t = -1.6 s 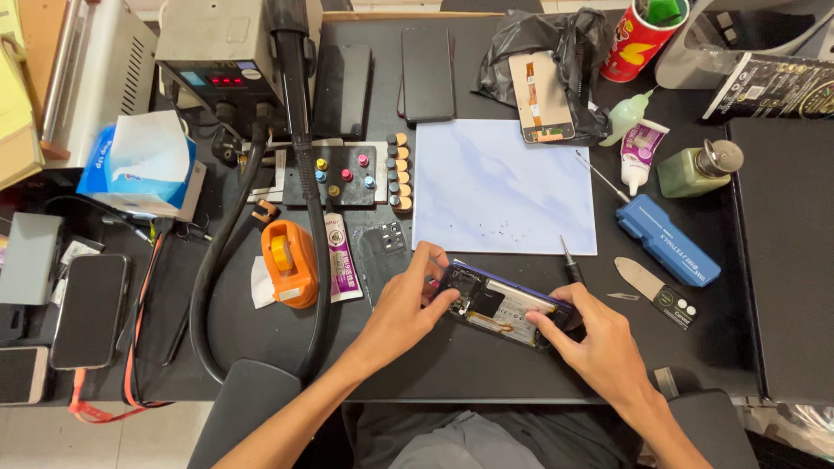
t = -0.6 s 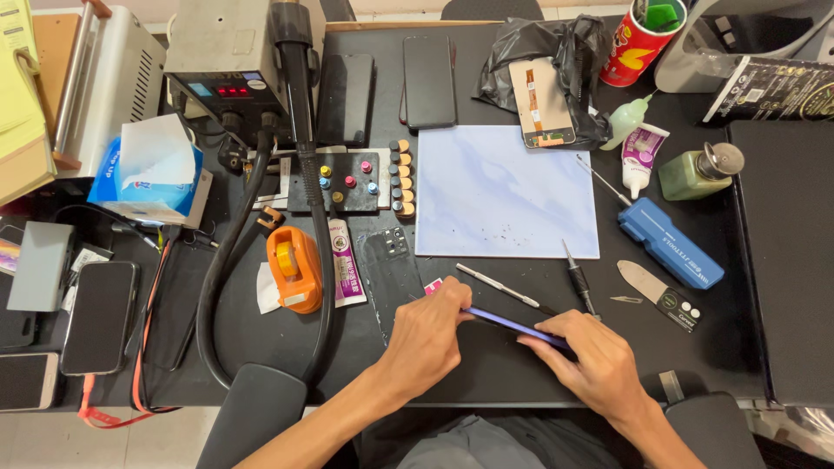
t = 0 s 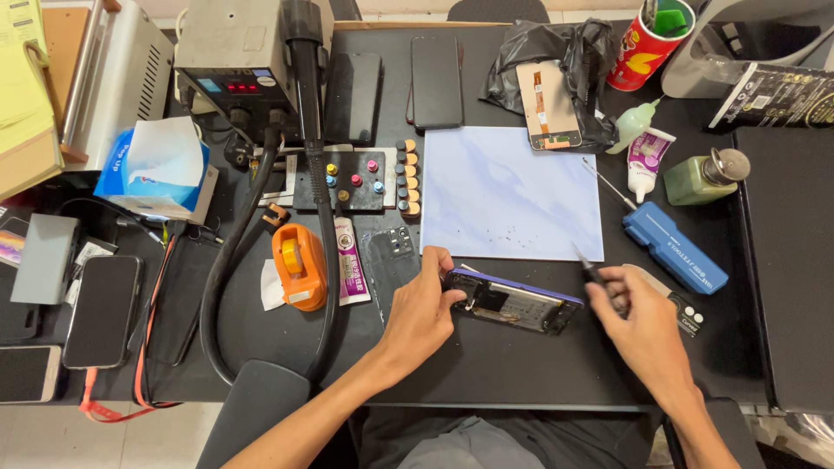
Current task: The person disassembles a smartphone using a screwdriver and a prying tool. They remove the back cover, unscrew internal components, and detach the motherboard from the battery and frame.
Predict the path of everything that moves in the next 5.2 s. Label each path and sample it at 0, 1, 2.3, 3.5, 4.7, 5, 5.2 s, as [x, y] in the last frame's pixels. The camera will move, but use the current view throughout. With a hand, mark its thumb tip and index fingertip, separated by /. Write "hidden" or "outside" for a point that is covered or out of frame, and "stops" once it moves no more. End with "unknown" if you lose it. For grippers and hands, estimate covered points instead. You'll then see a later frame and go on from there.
purple-framed smartphone with open back: [511, 301] [503, 296] [516, 300] [536, 315] [539, 322] stops
black and silver precision screwdriver: [596, 276] [467, 345] [467, 339] [496, 364] [501, 370] [496, 372] [497, 354]
left hand: [454, 291]/[445, 266] [456, 291]/[438, 264] [463, 306]/[449, 275] [473, 318]/[471, 302] [476, 320]/[475, 308] [483, 338]/[479, 317] [478, 323]/[479, 315]
right hand: [594, 294]/[601, 283] [479, 334]/[458, 336] [483, 330]/[452, 334] [509, 348]/[479, 365] [522, 341]/[479, 361] [505, 350]/[478, 367] [502, 355]/[481, 361]

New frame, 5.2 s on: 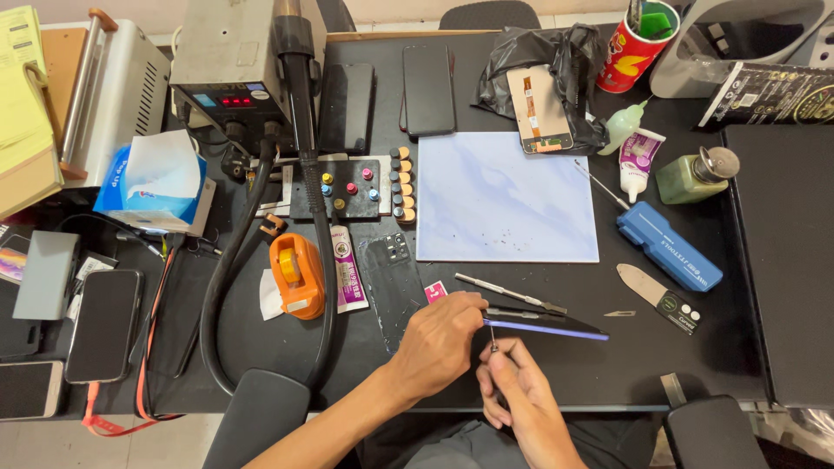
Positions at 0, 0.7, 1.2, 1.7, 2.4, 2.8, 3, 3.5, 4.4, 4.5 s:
purple-framed smartphone with open back: [538, 324] [525, 301] [519, 301] [492, 312] [451, 303] [477, 307] [488, 305] [496, 295] stops
black and silver precision screwdriver: [495, 354] [557, 345] [607, 337] [559, 373] [562, 348] [578, 340] [586, 334] [585, 345] [562, 363] [561, 366]
left hand: [475, 325]/[475, 316] [474, 307]/[464, 279] [467, 299]/[471, 277] [498, 328]/[475, 263] [485, 337]/[462, 262] [505, 347]/[514, 281] [513, 345]/[528, 279] [520, 342]/[537, 275] [515, 343]/[536, 287] [516, 345]/[521, 296]
right hand: [500, 355]/[480, 362] [516, 350]/[498, 356] [557, 312]/[570, 322] [517, 341]/[523, 316] [510, 346]/[495, 314] [525, 339]/[510, 312] [534, 336]/[522, 311] [545, 338]/[539, 309] [528, 331]/[532, 321] [526, 335]/[530, 325]

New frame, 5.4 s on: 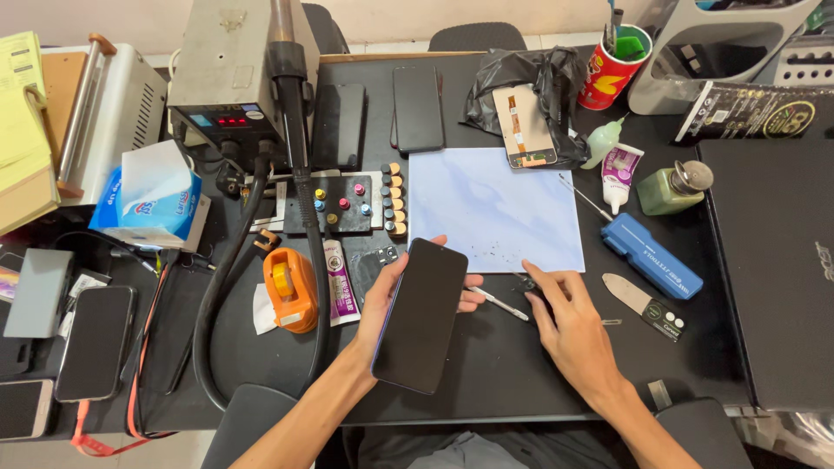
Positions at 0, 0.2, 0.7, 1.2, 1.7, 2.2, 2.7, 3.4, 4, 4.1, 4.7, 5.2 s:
purple-framed smartphone with open back: [421, 315] [420, 311] [422, 310] [430, 302] [413, 288] [403, 290] [391, 288] [391, 289] [394, 285] [393, 284] [401, 283] [404, 287]
flat metal prying tool with black label: [644, 306] [644, 306] [642, 301] [641, 297] [602, 307] [523, 339] [473, 299] [475, 302] [488, 282] [497, 289] [505, 292] [500, 295]
left hand: [406, 253]/[449, 235] [403, 254]/[445, 237] [405, 250]/[445, 236] [402, 247]/[442, 231] [378, 238]/[418, 217] [358, 238]/[427, 236] [342, 236]/[417, 239] [353, 240]/[413, 239] [368, 242]/[417, 254] [373, 244]/[419, 259] [386, 250]/[425, 261] [391, 254]/[430, 266]
right hand: [528, 300]/[525, 264] [525, 304]/[524, 265] [582, 308]/[591, 273] [640, 312]/[651, 289] [593, 310]/[603, 287] [510, 342]/[508, 312] [465, 310]/[465, 295] [463, 308]/[462, 296] [472, 299]/[468, 290] [474, 298]/[471, 283] [467, 308]/[462, 298] [463, 311]/[460, 301]

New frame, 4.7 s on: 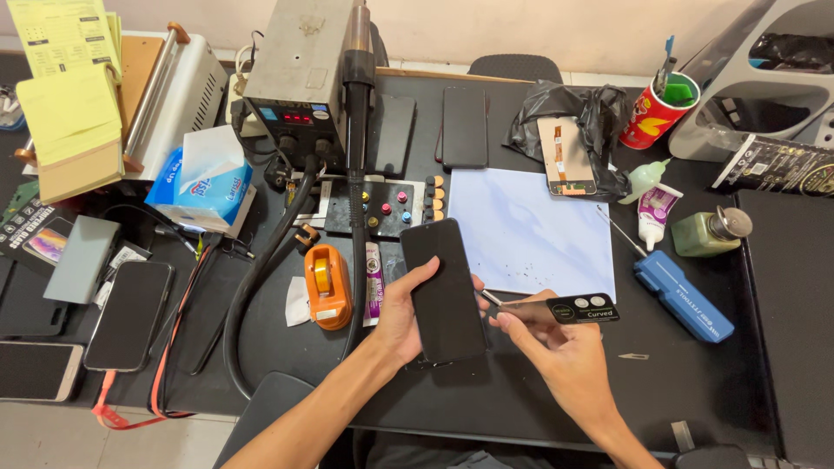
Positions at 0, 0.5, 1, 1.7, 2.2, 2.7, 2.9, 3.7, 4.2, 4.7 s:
flat metal prying tool with black label: [556, 310] [550, 313] [547, 313] [549, 312] [547, 312] [546, 311] [534, 311] [539, 313] [536, 318] [527, 335]
left hand: [432, 257]/[468, 272] [437, 261]/[473, 277] [440, 262]/[475, 282] [440, 265]/[474, 281] [440, 265]/[476, 282] [442, 266]/[480, 285] [447, 267]/[484, 292] [450, 272]/[475, 282] stops
right hand: [508, 323]/[503, 312] [502, 325]/[500, 315] [501, 324]/[496, 315] [502, 324]/[498, 314] [501, 324]/[496, 312] [499, 323]/[494, 313] [489, 325]/[488, 315] [499, 324]/[495, 318] [495, 324]/[495, 321] [489, 330]/[493, 329]

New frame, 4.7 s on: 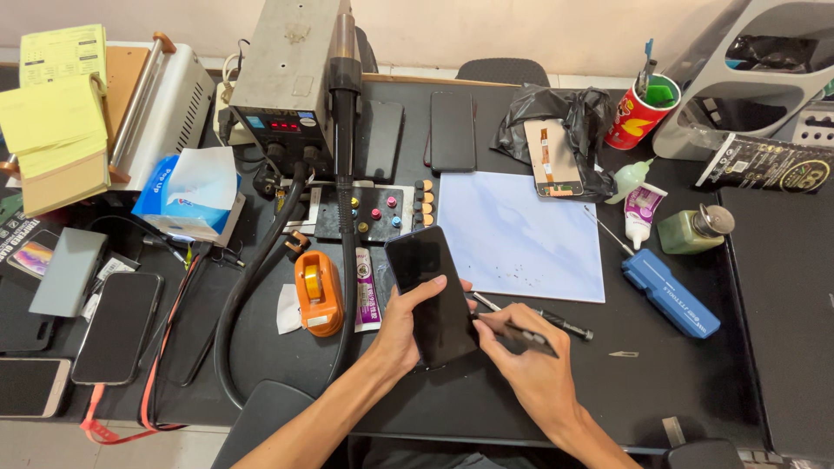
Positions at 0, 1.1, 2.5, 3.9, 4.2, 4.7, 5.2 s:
purple-framed smartphone with open back: [431, 297] [448, 304] [471, 348] [434, 318] [435, 313] [428, 298] [422, 292]
flat metal prying tool with black label: [516, 334] [539, 312] [595, 357] [576, 260] stops
left hand: [442, 277]/[459, 282] [460, 290]/[478, 296] [492, 356]/[498, 313] [415, 259]/[477, 277] [411, 255]/[477, 263] [389, 245]/[459, 241] [375, 241]/[446, 233]
right hand: [479, 329]/[483, 328] [500, 310]/[496, 306] [528, 325]/[532, 311] [586, 285]/[597, 283] [589, 278]/[603, 269] [558, 287]/[569, 266] [498, 337]/[501, 315]

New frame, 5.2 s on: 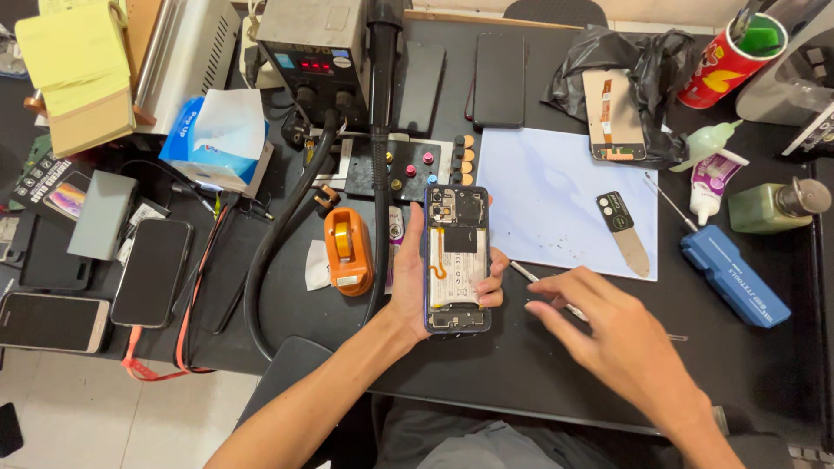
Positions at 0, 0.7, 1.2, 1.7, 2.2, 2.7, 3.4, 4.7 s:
purple-framed smartphone with open back: [457, 259] [463, 260] [470, 268] [477, 274] [517, 292] [491, 267] [479, 267] [498, 279]
left hand: [410, 201]/[489, 197] [413, 202]/[501, 194] [423, 205]/[521, 205] [456, 213]/[509, 271] [521, 330]/[542, 245] [476, 243]/[459, 202] [498, 263]/[467, 209] [510, 274]/[487, 222]
right hand: [539, 315]/[542, 291] [567, 295]/[573, 276] [574, 294]/[579, 275] [576, 292]/[576, 276] [551, 307]/[566, 304] [512, 328]/[522, 301] [508, 343]/[502, 307] [526, 315]/[528, 296]

